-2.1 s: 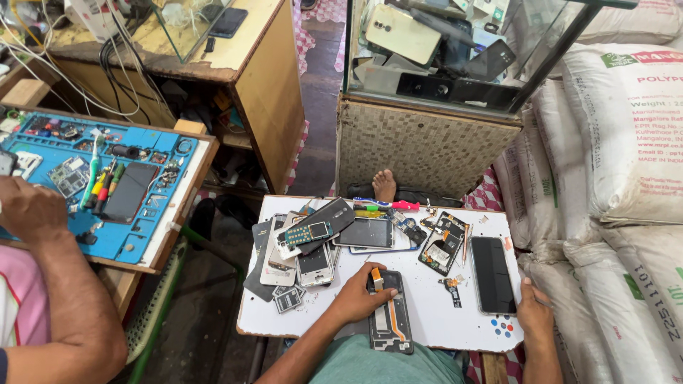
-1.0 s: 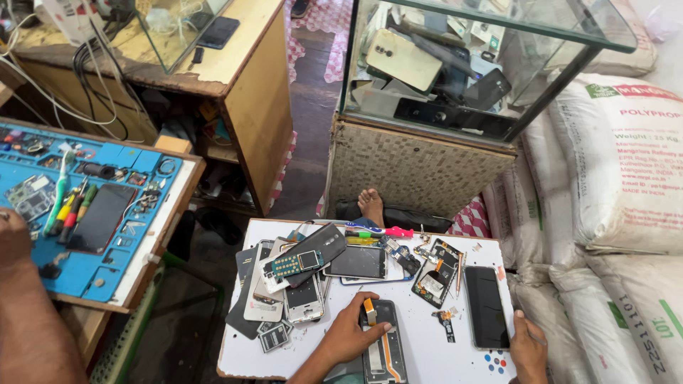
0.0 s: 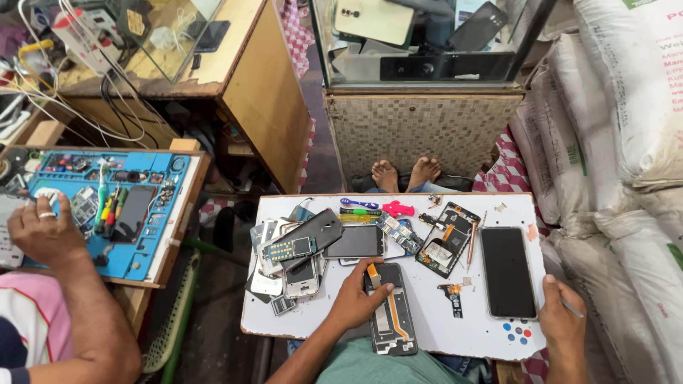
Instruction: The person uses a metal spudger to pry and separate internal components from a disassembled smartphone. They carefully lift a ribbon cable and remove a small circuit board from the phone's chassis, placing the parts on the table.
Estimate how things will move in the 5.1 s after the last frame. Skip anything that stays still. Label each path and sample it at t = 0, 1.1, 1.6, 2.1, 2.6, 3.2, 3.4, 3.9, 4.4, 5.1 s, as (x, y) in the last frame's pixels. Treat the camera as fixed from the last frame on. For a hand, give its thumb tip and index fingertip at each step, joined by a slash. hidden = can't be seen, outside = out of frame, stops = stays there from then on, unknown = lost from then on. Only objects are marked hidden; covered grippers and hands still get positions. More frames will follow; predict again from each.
metal tweezers (prying tool): (570, 306) (555, 294) (553, 287) (570, 290) (488, 303) (461, 279) (451, 286) (443, 282) (439, 291) (437, 284)
left hand: (390, 288)/(382, 263) (390, 289)/(381, 264) (388, 289)/(379, 263) (396, 290)/(385, 262) (398, 290)/(385, 262) (400, 289)/(389, 261) (404, 294)/(394, 268) (403, 296)/(395, 269) (403, 295)/(394, 269) (406, 299)/(398, 270)
right hand: (549, 277)/(541, 284) (535, 268)/(542, 272) (534, 265)/(535, 267) (555, 267)/(552, 266) (472, 286)/(476, 271) (437, 281)/(432, 275) (425, 280)/(425, 274) (421, 277)/(423, 275) (419, 280)/(424, 279) (414, 275)/(418, 276)

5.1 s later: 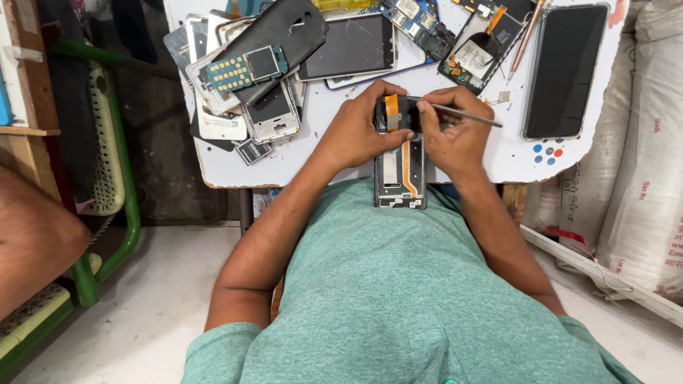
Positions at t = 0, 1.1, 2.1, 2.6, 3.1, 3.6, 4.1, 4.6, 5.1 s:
black phone chassis with orange ribbon cable: (399, 151) (401, 151) (402, 153) (394, 146) (366, 156) (383, 155) (392, 153) (386, 149) (386, 145)
metal tweezers (prying tool): (457, 112) (458, 127) (453, 166) (513, 151) (499, 165) (462, 174) (457, 164) (442, 145) outside
left hand: (411, 137)/(400, 94) (410, 135)/(401, 93) (411, 137)/(403, 94) (402, 127)/(381, 68) (387, 148)/(395, 90) (414, 163)/(396, 107) (415, 182)/(406, 118) (416, 166)/(396, 109) (413, 161)/(394, 106)
right hand: (423, 100)/(428, 102) (433, 108)/(439, 107) (435, 146)/(435, 137) (498, 133)/(505, 124) (484, 145)/(482, 135) (445, 161)/(452, 150) (441, 148)/(449, 146) (422, 128)/(430, 123) (680, 71)/outside

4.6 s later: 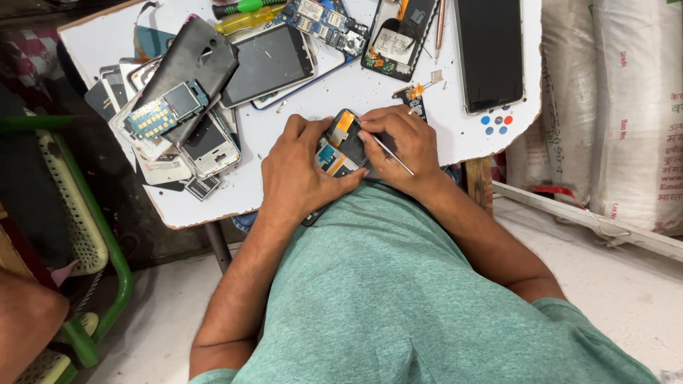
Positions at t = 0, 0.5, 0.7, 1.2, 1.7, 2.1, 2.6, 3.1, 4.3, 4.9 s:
metal tweezers (prying tool): (384, 147) (639, 30) outside outside outside outside outside outside outside outside
right hand: (361, 133)/(367, 127) (612, 16)/(617, 9) outside outside outside outside outside outside outside outside

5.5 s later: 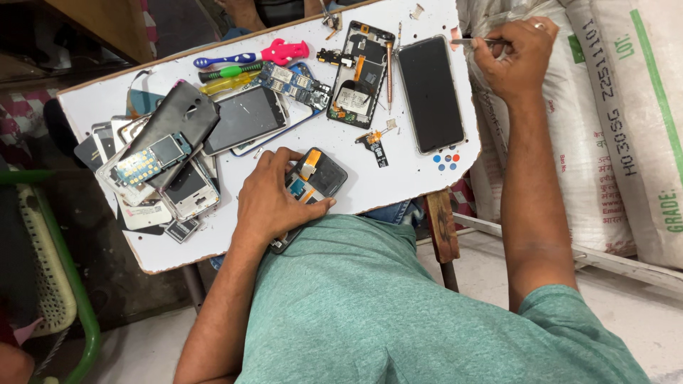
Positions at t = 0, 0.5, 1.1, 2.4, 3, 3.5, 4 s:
black phone chassis with orange ribbon cable: (302, 195) (300, 197) (305, 198) (308, 201) (309, 209) (302, 209) (317, 196)
metal tweezers (prying tool): (480, 42) (517, 31) (377, 179) (358, 179) (362, 185) (382, 176) (385, 172)
left hand: (329, 206)/(299, 162) (328, 207)/(297, 162) (332, 203)/(298, 162) (338, 215)/(302, 160) (333, 219)/(303, 162) (329, 233)/(318, 199) (318, 237)/(311, 204)
right hand: (479, 45)/(489, 48) (522, 18)/(517, 15) (365, 181)/(362, 172) (334, 170)/(342, 168) (339, 175)/(340, 168) (356, 172)/(351, 159) (369, 178)/(360, 169)

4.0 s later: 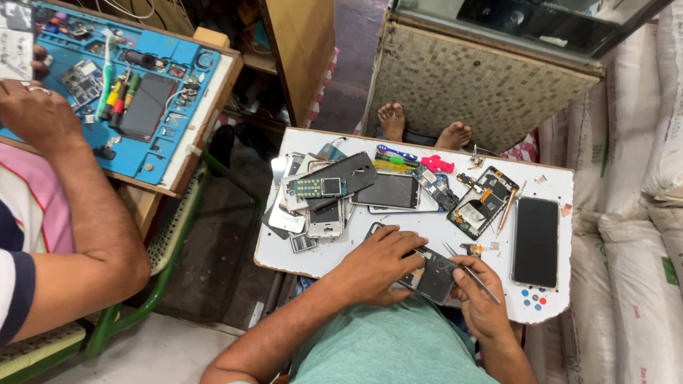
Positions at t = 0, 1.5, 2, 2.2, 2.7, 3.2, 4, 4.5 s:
black phone chassis with orange ribbon cable: (412, 263) (403, 225) (389, 222) (392, 220) (390, 214) (390, 210) stops
metal tweezers (prying tool): (472, 274) (457, 262) (454, 269) (461, 283) (450, 278) (444, 272) (445, 269) (435, 245)
left hand: (405, 294)/(416, 263) (411, 242)/(382, 188) (407, 244)/(406, 220) (409, 249)/(407, 223) (408, 236)/(405, 210) (409, 235)/(407, 212) (411, 235)/(408, 215) (415, 239)/(414, 218)
right hand: (457, 272)/(451, 262) (437, 262)/(445, 259) (443, 265)/(445, 247) (453, 282)/(460, 267) (447, 272)/(446, 268) (442, 269)/(443, 264) (438, 260)/(443, 257) (430, 238)/(433, 236)

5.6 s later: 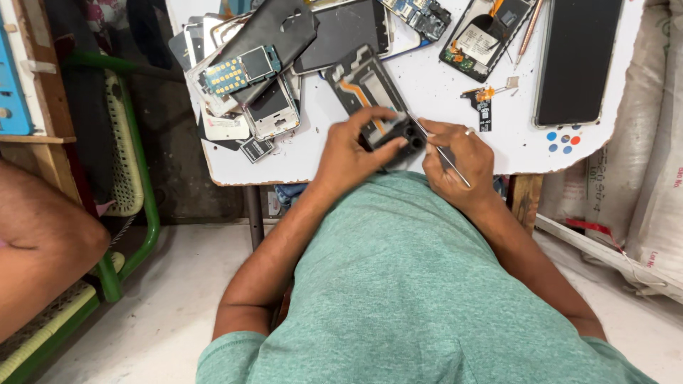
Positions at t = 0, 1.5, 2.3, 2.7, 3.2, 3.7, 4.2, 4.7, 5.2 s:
metal tweezers (prying tool): (441, 151) (440, 145) (451, 179) (458, 181) (451, 175) (464, 183) (463, 186) (453, 187) (472, 184)
left hand: (401, 144)/(395, 118) (405, 151)/(404, 125) stops
right hand: (433, 147)/(437, 141) (430, 138)/(433, 132) (443, 169)/(446, 164) (445, 170)/(450, 167) (440, 162)/(442, 156) (450, 171)/(457, 168) (448, 177)/(456, 171) (443, 170)/(447, 167) (458, 170)/(463, 168)

